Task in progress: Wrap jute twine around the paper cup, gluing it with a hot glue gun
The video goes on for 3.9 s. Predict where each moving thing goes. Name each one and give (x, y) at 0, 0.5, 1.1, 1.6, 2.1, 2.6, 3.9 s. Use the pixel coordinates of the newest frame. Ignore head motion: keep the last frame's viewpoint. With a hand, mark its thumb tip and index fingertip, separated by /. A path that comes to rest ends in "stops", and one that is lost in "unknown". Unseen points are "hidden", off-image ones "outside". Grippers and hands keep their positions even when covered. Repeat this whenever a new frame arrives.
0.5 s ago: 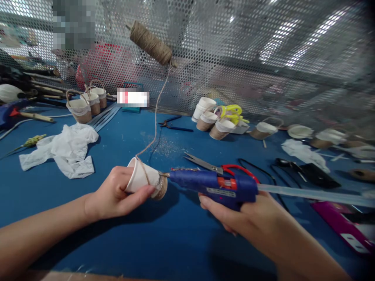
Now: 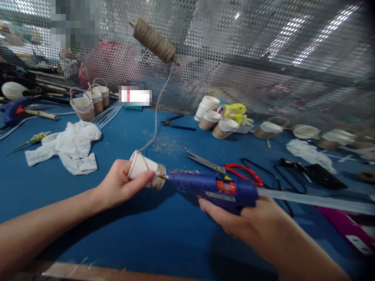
white paper cup with twine wrap: (147, 170) (148, 174) (145, 170) (146, 171) (149, 175) (150, 178) (154, 190)
blue hot glue gun: (216, 190) (217, 161) (219, 143) (211, 148) stops
jute twine strand: (156, 117) (156, 117) (156, 117) (156, 117) (156, 117) (156, 117) (169, 134)
left hand: (151, 174)/(143, 189) (153, 179)/(136, 194) (150, 171)/(146, 184) (150, 175)/(138, 189) (151, 185)/(147, 198) (153, 188)/(155, 197) (164, 185)/(163, 194)

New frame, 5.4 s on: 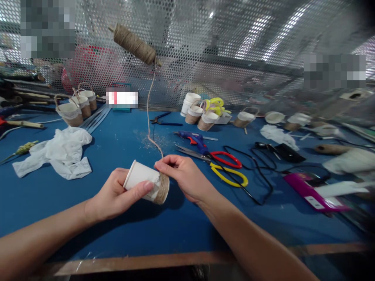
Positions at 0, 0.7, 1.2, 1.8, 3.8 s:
white paper cup with twine wrap: (147, 183) (140, 166) (141, 164) (141, 171) (153, 190)
jute twine strand: (149, 129) (142, 116) (142, 116) (142, 116) hidden
left hand: (152, 184)/(144, 203) (142, 154)/(147, 164) (144, 162)/(153, 165) (148, 164)/(152, 167) (162, 195)/(161, 202)
right hand: (153, 164)/(156, 168) (148, 170)/(154, 168) (157, 161)/(159, 167) (159, 175)/(163, 182) unknown

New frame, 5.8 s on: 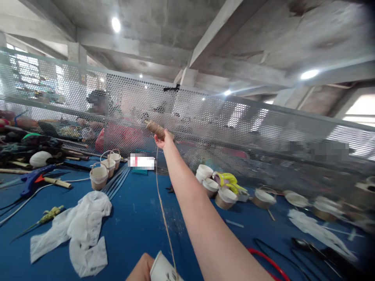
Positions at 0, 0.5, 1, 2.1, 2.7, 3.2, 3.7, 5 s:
white paper cup with twine wrap: hidden hidden hidden outside (161, 279) (157, 275) stops
blue hot glue gun: (220, 236) (220, 236) (220, 236) (220, 236) (231, 220) outside outside outside

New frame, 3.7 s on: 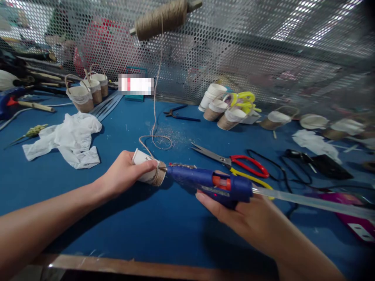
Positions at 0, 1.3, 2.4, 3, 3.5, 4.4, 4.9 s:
blue hot glue gun: (212, 184) (212, 194) (223, 183) (227, 182) (228, 187) (218, 193) (219, 193)
left hand: (158, 163)/(157, 169) (160, 167)/(160, 174) (163, 173)/(159, 185) (161, 177)/(158, 187) (161, 172)/(161, 181) (161, 166)/(160, 173) (160, 165)/(160, 173)
right hand: (200, 195)/(200, 198) (203, 197)/(199, 198) (209, 196)/(222, 218) (212, 195)/(228, 219) (211, 203)/(230, 224) (207, 205)/(201, 197) (209, 201)/(205, 202)

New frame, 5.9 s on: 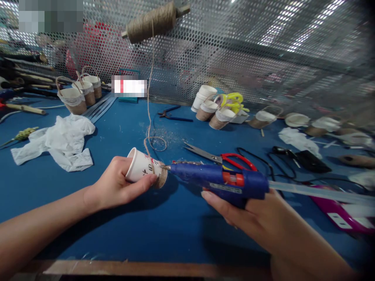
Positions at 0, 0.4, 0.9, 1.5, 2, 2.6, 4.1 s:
left hand: (153, 179)/(149, 189) (153, 177)/(153, 185) (153, 183)/(141, 196) (153, 183)/(142, 196) (154, 180)/(146, 192) (155, 172)/(154, 182) (154, 175)/(148, 187)
right hand: (205, 196)/(222, 218) (207, 197)/(229, 225) (208, 191)/(233, 221) (209, 193)/(239, 225) (208, 193)/(233, 219) (206, 200)/(229, 224) (207, 198)/(228, 228)

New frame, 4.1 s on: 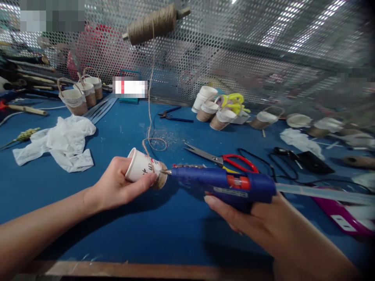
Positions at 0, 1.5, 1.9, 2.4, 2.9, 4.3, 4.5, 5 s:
white paper cup with twine wrap: (146, 169) (145, 168) (150, 178) (152, 183) (153, 185) (152, 186) (151, 185) (144, 166)
blue hot glue gun: (227, 186) hidden (207, 142) stops
jute twine strand: (150, 117) (150, 117) (149, 118) (171, 113) (170, 120) (161, 122) (161, 122) (150, 119)
left hand: (154, 176)/(148, 188) (152, 175)/(144, 185) (156, 190)/(151, 199) (159, 174)/(153, 191) (162, 175)/(157, 190) (155, 190)/(137, 214) (155, 188)/(138, 212) (149, 151)/(150, 165)

